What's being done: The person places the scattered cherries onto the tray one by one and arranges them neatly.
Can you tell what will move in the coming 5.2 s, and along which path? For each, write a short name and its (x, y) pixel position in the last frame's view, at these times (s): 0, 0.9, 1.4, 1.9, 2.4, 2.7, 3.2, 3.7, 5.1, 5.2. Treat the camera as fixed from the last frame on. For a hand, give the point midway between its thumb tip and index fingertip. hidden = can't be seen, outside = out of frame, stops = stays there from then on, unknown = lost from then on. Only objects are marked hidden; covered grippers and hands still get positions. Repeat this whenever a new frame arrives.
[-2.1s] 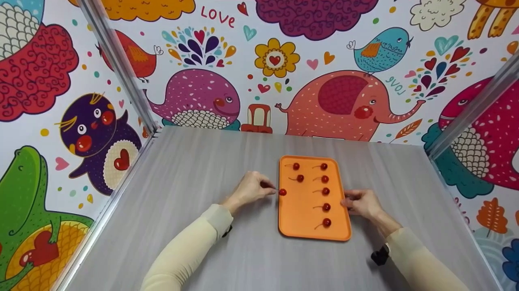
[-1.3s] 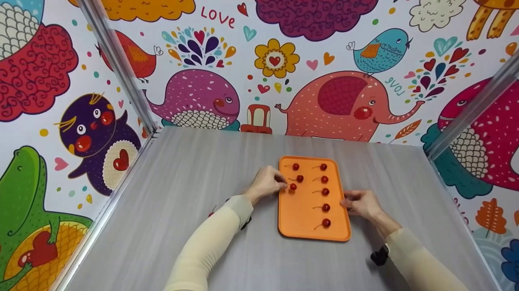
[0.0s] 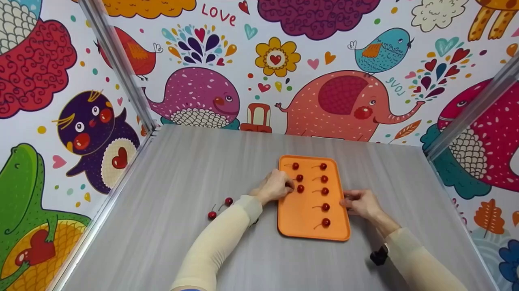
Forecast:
left hand: (293, 193) (293, 193) (293, 193) (291, 186) (276, 182) (265, 179) (249, 180) (234, 190) (227, 205) (228, 204)

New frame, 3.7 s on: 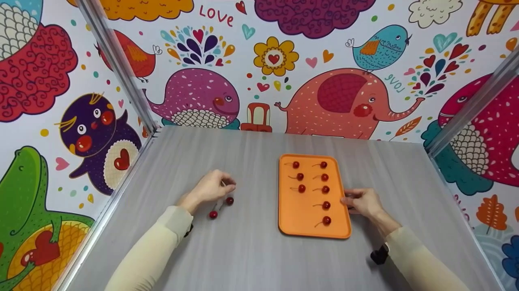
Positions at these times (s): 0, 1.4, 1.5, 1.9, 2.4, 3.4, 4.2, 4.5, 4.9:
red cherry with stem: (230, 200) (232, 199) (233, 198) (238, 193) (249, 191) (278, 193) (297, 201) (304, 205) (303, 204)
left hand: (235, 190) (228, 205) (229, 203) (233, 199) (243, 196) (270, 197) (291, 202) (297, 206) (296, 206)

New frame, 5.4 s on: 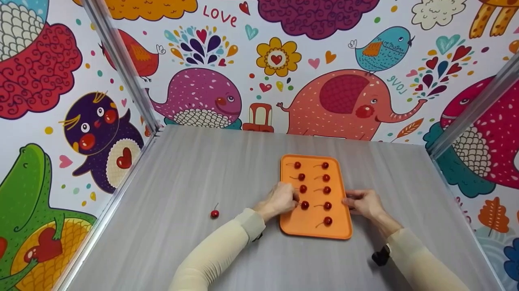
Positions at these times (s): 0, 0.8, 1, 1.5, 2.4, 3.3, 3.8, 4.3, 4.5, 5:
left hand: (297, 207) (294, 202) (291, 201) (280, 197) (253, 192) (224, 197) (216, 207) (215, 210) (216, 210) (212, 213)

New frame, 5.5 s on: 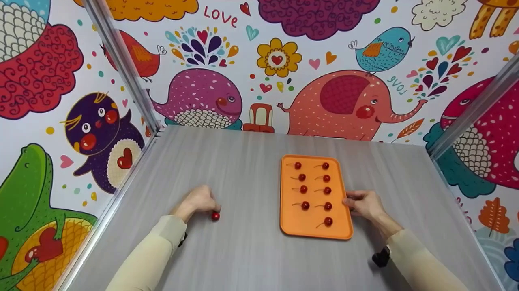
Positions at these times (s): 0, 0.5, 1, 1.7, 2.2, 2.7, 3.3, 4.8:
red cherry with stem: (216, 216) (220, 207) (233, 197) (243, 197) (264, 203) (286, 212) (302, 223) (306, 222)
left hand: (213, 214) (222, 205) (231, 197) (237, 199) (256, 205) (278, 212) (297, 225) (295, 225)

